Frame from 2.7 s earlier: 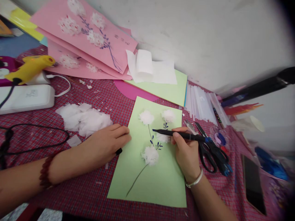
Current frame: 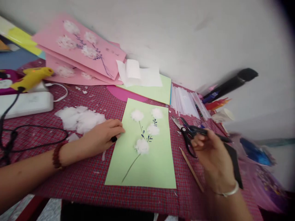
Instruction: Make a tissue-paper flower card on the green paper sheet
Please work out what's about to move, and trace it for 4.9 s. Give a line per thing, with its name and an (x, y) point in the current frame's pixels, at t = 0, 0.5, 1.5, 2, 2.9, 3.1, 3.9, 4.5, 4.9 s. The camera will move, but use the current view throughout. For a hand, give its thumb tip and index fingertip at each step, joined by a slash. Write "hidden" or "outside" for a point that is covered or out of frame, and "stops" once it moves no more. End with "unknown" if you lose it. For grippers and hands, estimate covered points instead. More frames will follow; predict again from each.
black brush pen: (210, 134) (163, 123) (162, 122) (162, 124) (159, 124) (160, 124) (160, 124) (161, 128) (160, 128)
right hand: (208, 130)/(208, 135) (160, 122)/(162, 122) (158, 120)/(160, 122) (157, 121)/(159, 124) (155, 123)/(156, 122) (155, 124)/(156, 122) (155, 123)/(157, 122) (158, 127)/(158, 126) (156, 126)/(157, 127)

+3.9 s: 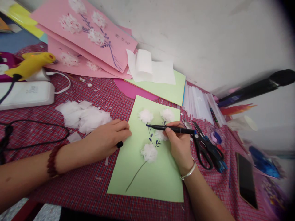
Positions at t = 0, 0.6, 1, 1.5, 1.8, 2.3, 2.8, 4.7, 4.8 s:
black brush pen: (171, 129) (173, 134) (171, 133) (174, 134) (175, 137) (174, 138) (176, 139) hidden (218, 138)
right hand: (165, 127)/(168, 126) (168, 132)/(169, 131) (167, 131)/(167, 132) (170, 131)/(171, 131) (172, 134)/(170, 132) (168, 136)/(168, 136) (169, 136)/(171, 137) unknown

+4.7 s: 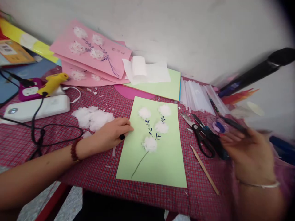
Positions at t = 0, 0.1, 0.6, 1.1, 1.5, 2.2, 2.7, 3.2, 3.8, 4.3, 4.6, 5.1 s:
black brush pen: hidden (212, 124) (170, 124) (170, 124) (173, 126) (172, 128) (174, 129) (178, 127) (212, 147) (218, 183) (218, 182) (228, 188)
black pen cap: (122, 137) (122, 136) (123, 138) (123, 138) (123, 138) (122, 137) (122, 137) (122, 138) (110, 111) (104, 170) (98, 145) (124, 127)
green sheet with tissue flowers: (153, 140) (153, 140) (153, 140) (153, 140) (153, 140) (153, 140) (153, 140) (153, 140) (153, 140) (153, 140) (153, 140) (158, 125)
left hand: (122, 132)/(133, 133) (122, 132)/(133, 133) (121, 133)/(131, 134) (120, 133)/(132, 134) (122, 133)/(132, 133) (122, 132)/(133, 132) (122, 132)/(133, 132) (121, 132)/(133, 131) (123, 114)/(124, 120) (126, 161)/(126, 156) (121, 142)/(120, 140) (136, 128)/(132, 133)

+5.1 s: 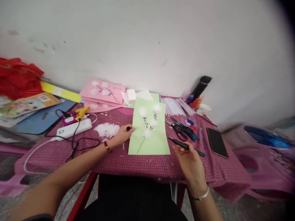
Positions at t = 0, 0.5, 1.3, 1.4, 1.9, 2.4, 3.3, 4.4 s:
black brush pen: (185, 146) (174, 131) (164, 127) stops
black pen cap: (128, 129) (145, 138) (147, 144) (147, 145) (147, 146) (147, 148) stops
green sheet with tissue flowers: (149, 128) (151, 120) stops
left hand: (135, 129)/(133, 132) (143, 136)/(146, 135) (152, 141)/(152, 144) (152, 143)/(152, 145) (152, 144)/(153, 146) (149, 147)/(152, 148) stops
right hand: (188, 145)/(186, 144) (176, 130)/(174, 129) (161, 126)/(162, 127) stops

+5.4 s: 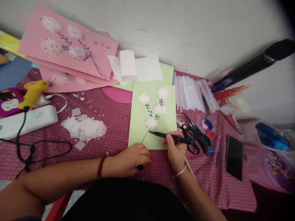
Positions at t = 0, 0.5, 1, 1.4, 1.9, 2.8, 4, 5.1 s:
black brush pen: (171, 138) (254, 147) (251, 142) (174, 144) (168, 142) (170, 140) (177, 138) hidden
left hand: (143, 163)/(150, 166) (140, 160)/(153, 166) (141, 165)/(152, 169) (144, 167)/(146, 169) (146, 170)/(147, 168) (147, 162)/(149, 159) (147, 162)/(149, 160) (140, 163)/(148, 161)
right hand: (168, 134)/(168, 135) (253, 143)/(244, 142) (248, 137)/(245, 140) (174, 139)/(172, 139) (166, 138)/(165, 139) (169, 135)/(168, 136) (177, 136)/(174, 134) unknown

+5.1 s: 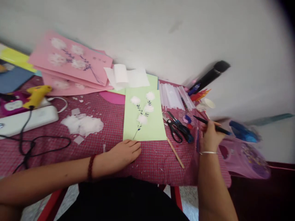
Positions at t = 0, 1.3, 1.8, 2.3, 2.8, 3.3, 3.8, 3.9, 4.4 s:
left hand: (133, 153)/(140, 151) (127, 146)/(134, 142) (128, 147)/(133, 143) stops

